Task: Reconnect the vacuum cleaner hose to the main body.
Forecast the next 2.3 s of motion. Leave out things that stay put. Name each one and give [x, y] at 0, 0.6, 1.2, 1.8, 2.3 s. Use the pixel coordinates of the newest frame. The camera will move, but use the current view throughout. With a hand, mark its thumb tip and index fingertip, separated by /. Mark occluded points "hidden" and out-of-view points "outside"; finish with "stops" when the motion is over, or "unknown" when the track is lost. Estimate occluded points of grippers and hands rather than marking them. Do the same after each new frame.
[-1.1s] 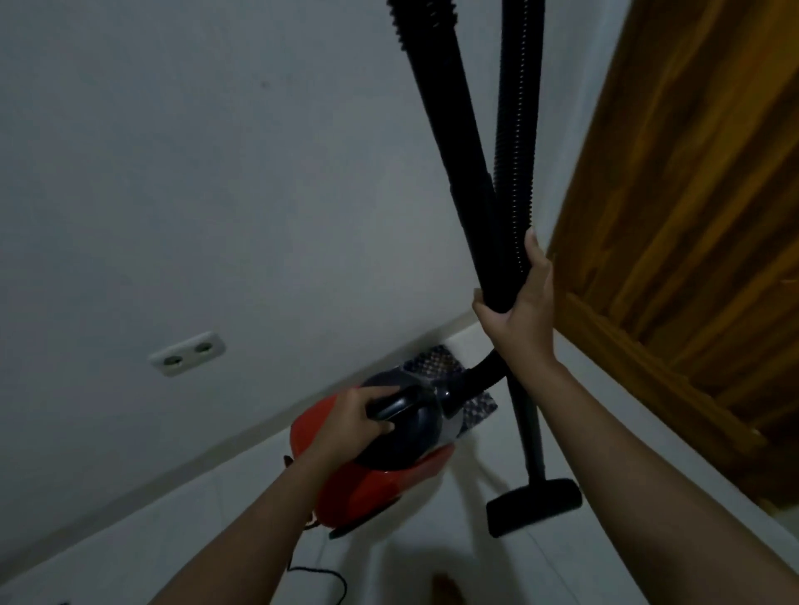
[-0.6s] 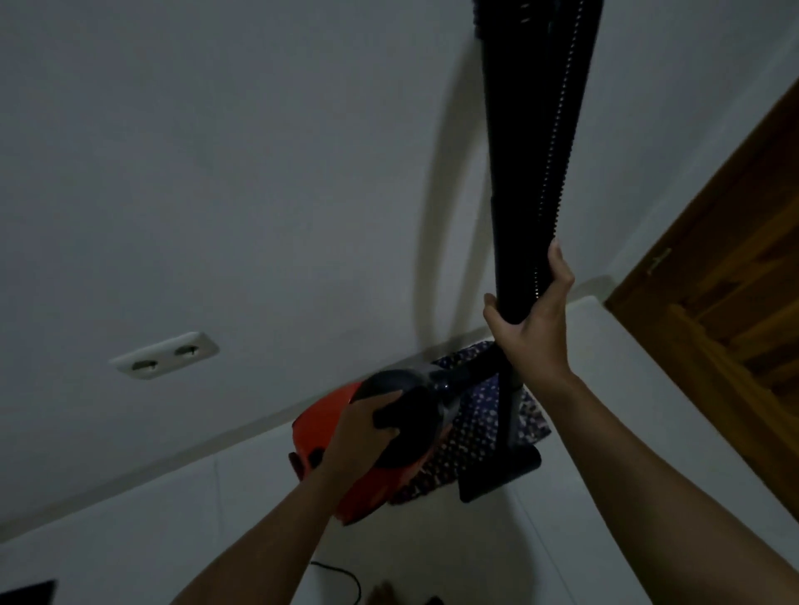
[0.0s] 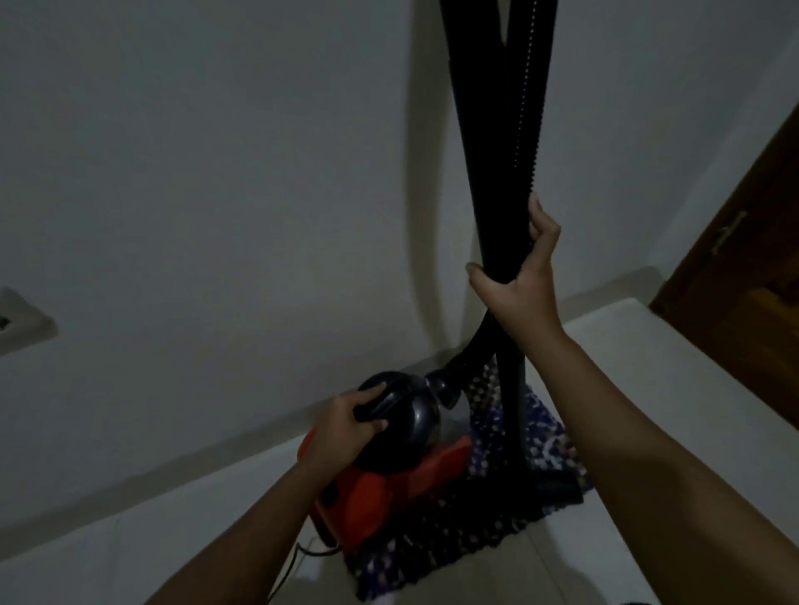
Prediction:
red and black vacuum cleaner body: [385, 459] [397, 450] [395, 444] [374, 440] [374, 440]
black vacuum hose and wand with floor nozzle: [504, 237] [502, 283] [504, 311] [481, 318] [488, 322]
left hand: [381, 427]/[382, 385] [385, 426]/[393, 392] [400, 411]/[405, 380] [380, 404]/[376, 376] [380, 398]/[375, 374]
right hand: [469, 265]/[528, 200] [475, 312]/[512, 266] [484, 324]/[520, 291] [459, 327]/[490, 294] [467, 327]/[502, 292]

